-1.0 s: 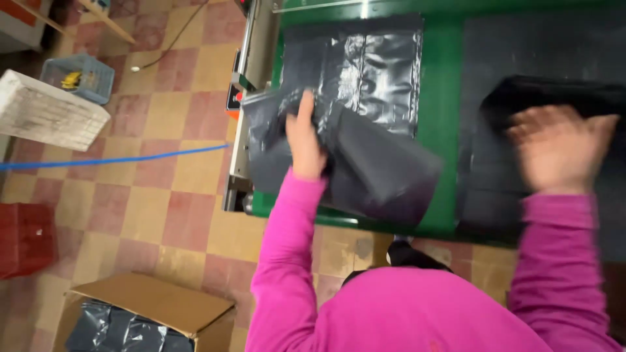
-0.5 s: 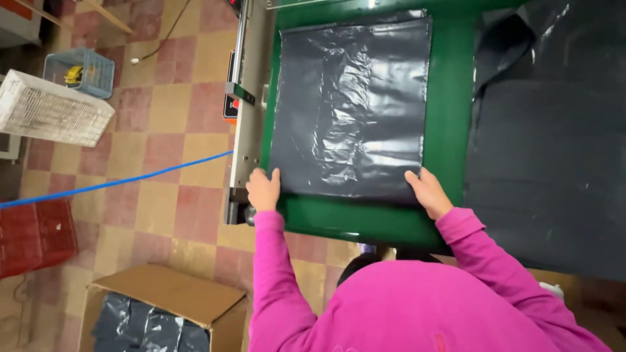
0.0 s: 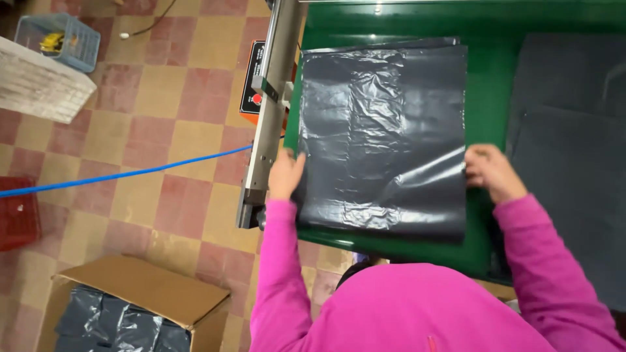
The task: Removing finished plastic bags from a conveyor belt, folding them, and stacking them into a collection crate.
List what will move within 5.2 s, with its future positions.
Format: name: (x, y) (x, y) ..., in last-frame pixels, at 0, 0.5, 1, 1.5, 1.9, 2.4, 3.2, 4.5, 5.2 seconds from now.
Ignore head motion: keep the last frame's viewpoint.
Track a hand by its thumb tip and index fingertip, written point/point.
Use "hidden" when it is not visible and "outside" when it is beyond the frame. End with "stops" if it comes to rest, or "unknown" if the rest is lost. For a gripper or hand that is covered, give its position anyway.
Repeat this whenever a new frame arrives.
black plastic bag bundle: (381, 139) (381, 137) (383, 151) (379, 183) (383, 190) (417, 198) (411, 187) stops
black plastic bag bundle: (575, 156) (575, 156) (575, 156) (575, 156) (575, 156) (575, 156) (549, 183) (540, 166) (550, 197)
left hand: (303, 155)/(290, 153) (304, 89)/(300, 89) (303, 107)/(338, 116) (302, 162)/(293, 148) (318, 240)/(317, 233) (364, 165)/(357, 173) (549, 138)/(566, 105) (598, 110)/(590, 83) (516, 142)/(492, 134)
right hand: (467, 155)/(468, 151) (430, 66)/(438, 41) (437, 109)/(442, 105) (435, 229)/(422, 221) (345, 245)/(340, 218) (432, 237)/(422, 230) outside outside outside

